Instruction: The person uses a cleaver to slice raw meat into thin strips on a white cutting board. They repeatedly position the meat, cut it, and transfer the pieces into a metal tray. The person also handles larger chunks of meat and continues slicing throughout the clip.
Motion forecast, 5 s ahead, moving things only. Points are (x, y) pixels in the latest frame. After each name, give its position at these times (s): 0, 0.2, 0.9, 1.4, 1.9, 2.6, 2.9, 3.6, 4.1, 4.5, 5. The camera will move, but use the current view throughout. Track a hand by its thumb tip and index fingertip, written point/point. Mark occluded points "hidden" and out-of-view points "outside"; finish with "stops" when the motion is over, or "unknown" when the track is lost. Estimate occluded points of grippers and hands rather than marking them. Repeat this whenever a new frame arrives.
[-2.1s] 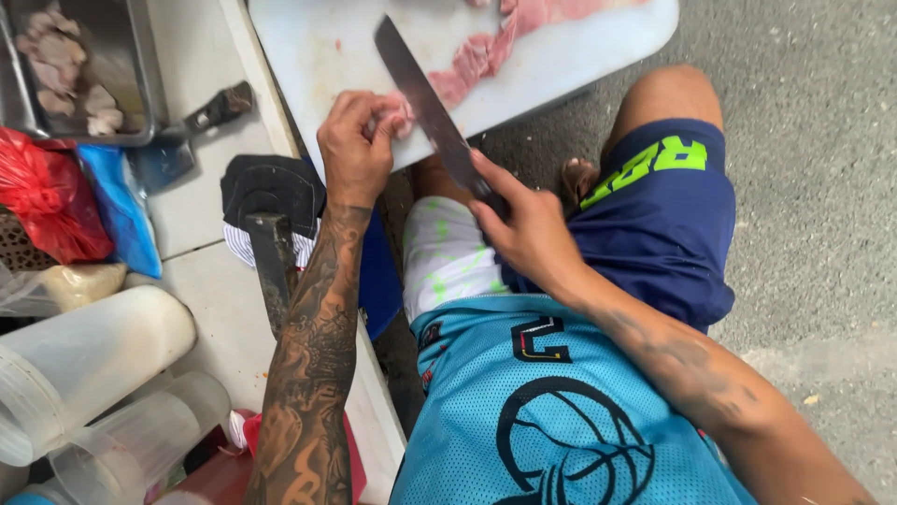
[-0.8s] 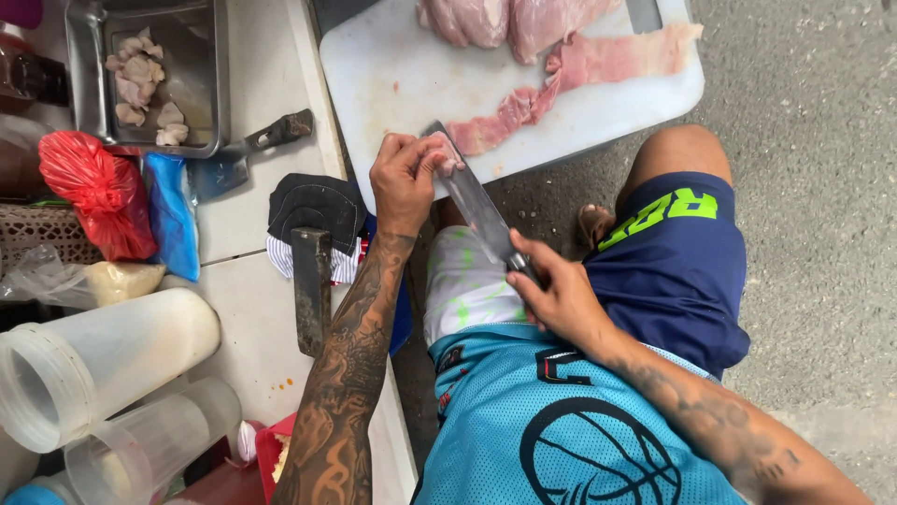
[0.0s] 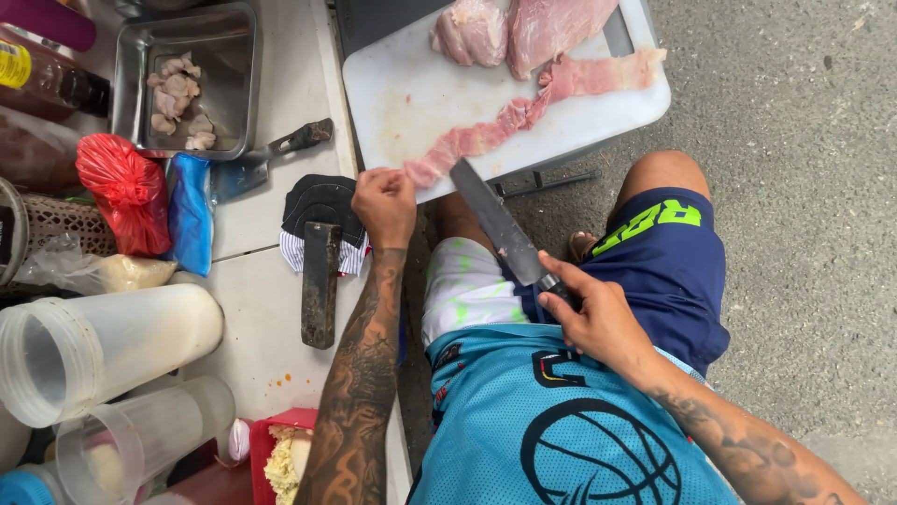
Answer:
black-handled cleaver knife: (510, 238) (519, 215) (514, 193) (483, 164) (485, 159) (491, 163) (480, 149) (486, 157) (492, 161) (504, 187) (497, 177)
long thin strip of raw meat: (530, 109) (524, 115) (534, 116) (532, 118) (537, 104) (543, 106) stops
left hand: (412, 174)/(407, 174) (434, 170)/(412, 169) (428, 174)/(429, 147) (432, 172)/(435, 152) (470, 142)/(467, 137) (449, 161)/(449, 142) (443, 163)/(446, 155) (459, 152)/(464, 145) (456, 150)/(458, 148) (465, 158)/(460, 157) (458, 143)/(457, 143)
right hand: (546, 300)/(538, 260) (546, 284)/(546, 241) (546, 259)/(548, 214) (503, 229)/(508, 189) (505, 230)/(510, 188) (510, 236)/(516, 192) (499, 219)/(504, 176) (505, 226)/(509, 186) (510, 232)/(509, 190) (526, 251)/(525, 215) (518, 241)/(515, 203)

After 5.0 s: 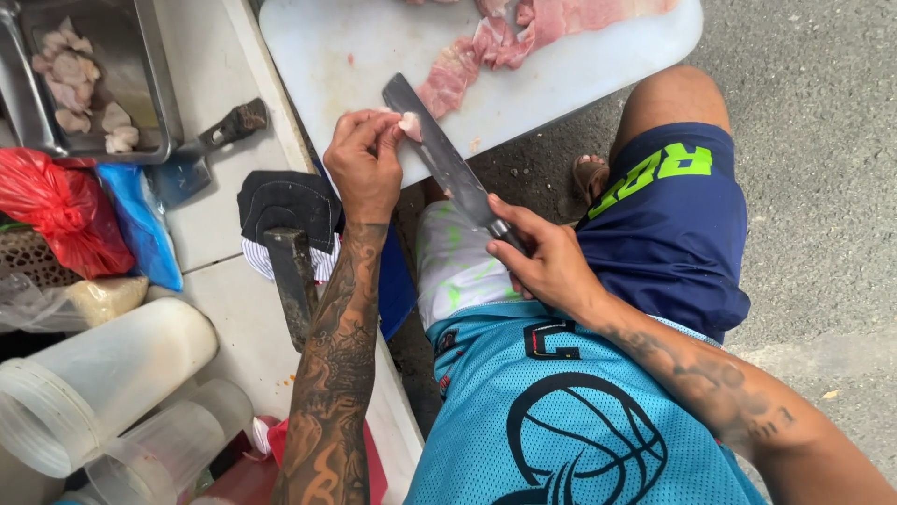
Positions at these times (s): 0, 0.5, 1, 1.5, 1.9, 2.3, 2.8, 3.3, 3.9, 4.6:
black-handled cleaver knife: (450, 166) (435, 161) (420, 160) (470, 215) (496, 218) (534, 209) (556, 182) (396, 141) (453, 209) (405, 166)
long thin strip of raw meat: (506, 45) (498, 42) (472, 47) (485, 50) (491, 69) (508, 64) (497, 91) (481, 93) (490, 89) (488, 80)
left hand: (399, 117)/(398, 116) (386, 116)/(390, 109) (390, 110)/(384, 98) (356, 152)/(357, 150) (343, 162)/(335, 138) (379, 141)/(368, 138) (387, 188)/(399, 175) (388, 165)/(381, 159) (383, 159)/(382, 150) (382, 159)/(388, 149)
right hand: (485, 242)/(476, 196) (469, 234)/(466, 188) (464, 233)/(458, 188) (526, 288)/(514, 241) (542, 301)/(538, 254) (567, 303)/(575, 254) (574, 290)/(589, 241) (451, 210)/(440, 162) (501, 275)/(494, 226) (458, 241)/(453, 192)

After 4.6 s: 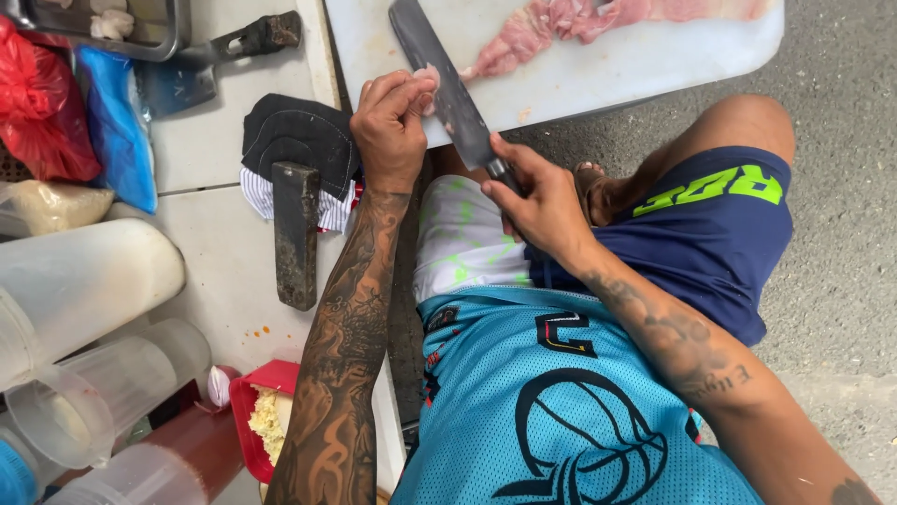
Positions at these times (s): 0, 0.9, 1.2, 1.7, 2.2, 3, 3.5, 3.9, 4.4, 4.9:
black-handled cleaver knife: (451, 101) (453, 128) (461, 145) (510, 203) (428, 121) (449, 157) (481, 176) (440, 146) (441, 153) (432, 147)
long thin strip of raw meat: (572, 18) (569, 8) (575, 8) (575, 16) (574, 34) (571, 32) (588, 26) (589, 25) (579, 20) (585, 12)
left hand: (423, 92)/(433, 82) (413, 91)/(428, 76) (420, 85)/(429, 75) (421, 91)/(410, 74) (404, 98)/(403, 86) (403, 101)/(410, 87) (379, 113)/(382, 100) (411, 116)/(410, 106) (398, 111)/(401, 99) (400, 107)/(402, 105)
right hand: (490, 193)/(493, 141) (488, 209)/(490, 156) (496, 223)/(497, 172) (562, 287)/(557, 237) (469, 202)/(466, 154) (486, 235)/(488, 183) (524, 260)/(521, 210) (470, 230)/(471, 183) (479, 236)/(479, 188) (470, 220)/(467, 178)

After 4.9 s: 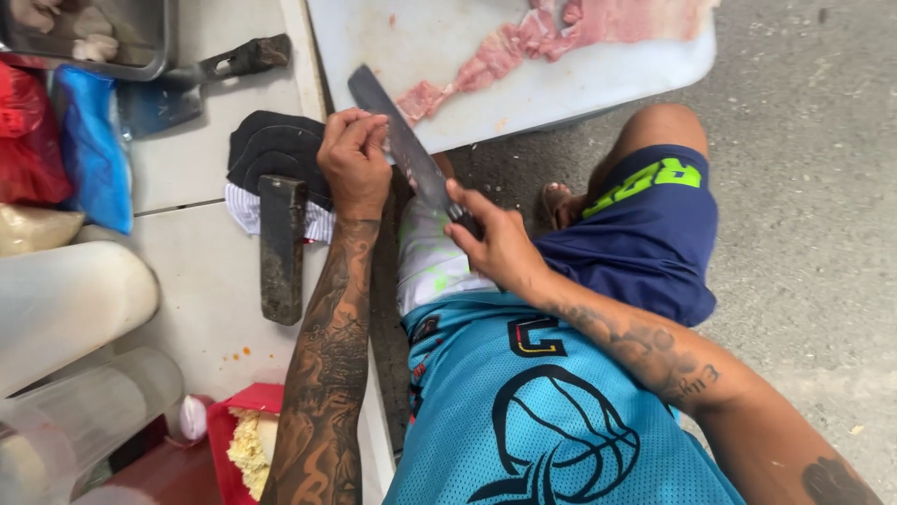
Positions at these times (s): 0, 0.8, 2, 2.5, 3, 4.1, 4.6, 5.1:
black-handled cleaver knife: (413, 157) (414, 163) (702, 189) (791, 217) (780, 210) (547, 152) (543, 153) (518, 126)
long thin strip of raw meat: (542, 35) (541, 30) (579, 25) outside hidden hidden hidden hidden
small chunk of raw meat: outside outside outside outside outside (462, 88) (467, 74) (466, 63)
left hand: (382, 123)/(383, 122) (373, 123)/(371, 120) (555, 48)/(541, 40) outside outside (481, 128)/(459, 99) (467, 98)/(461, 94) (470, 97)/(466, 87)
right hand: (452, 223)/(446, 185) (454, 233)/(449, 195) (675, 278)/(709, 239) (746, 286)/(788, 257) (744, 286)/(788, 249) (577, 246)/(583, 189) (598, 252)/(581, 207) (582, 231)/(554, 181)

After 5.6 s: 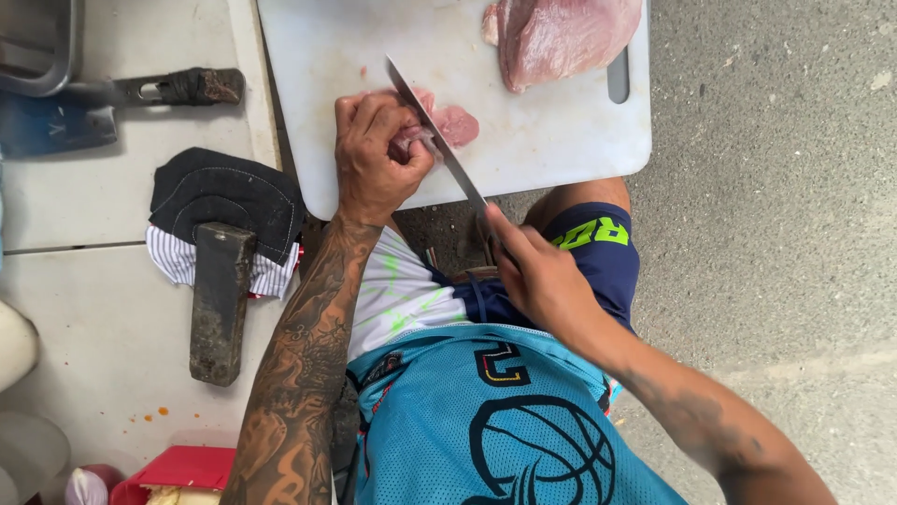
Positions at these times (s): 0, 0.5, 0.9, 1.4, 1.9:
black-handled cleaver knife: (448, 157) (382, 85) (456, 169) (510, 251) (549, 203)
small chunk of raw meat: (408, 123) (402, 85) (443, 168) (390, 234) (481, 300)
small slice of raw meat: hidden hidden (462, 120) (489, 158) (516, 147)
left hand: (413, 142)/(408, 129) (400, 130)/(400, 127) (403, 121)/(403, 111) (347, 126)/(343, 105) (419, 146)/(401, 110)
right hand: (501, 257)/(485, 203) (442, 181)/(420, 126) (507, 265)/(494, 208) (557, 336)/(544, 284) (558, 302)/(571, 259)

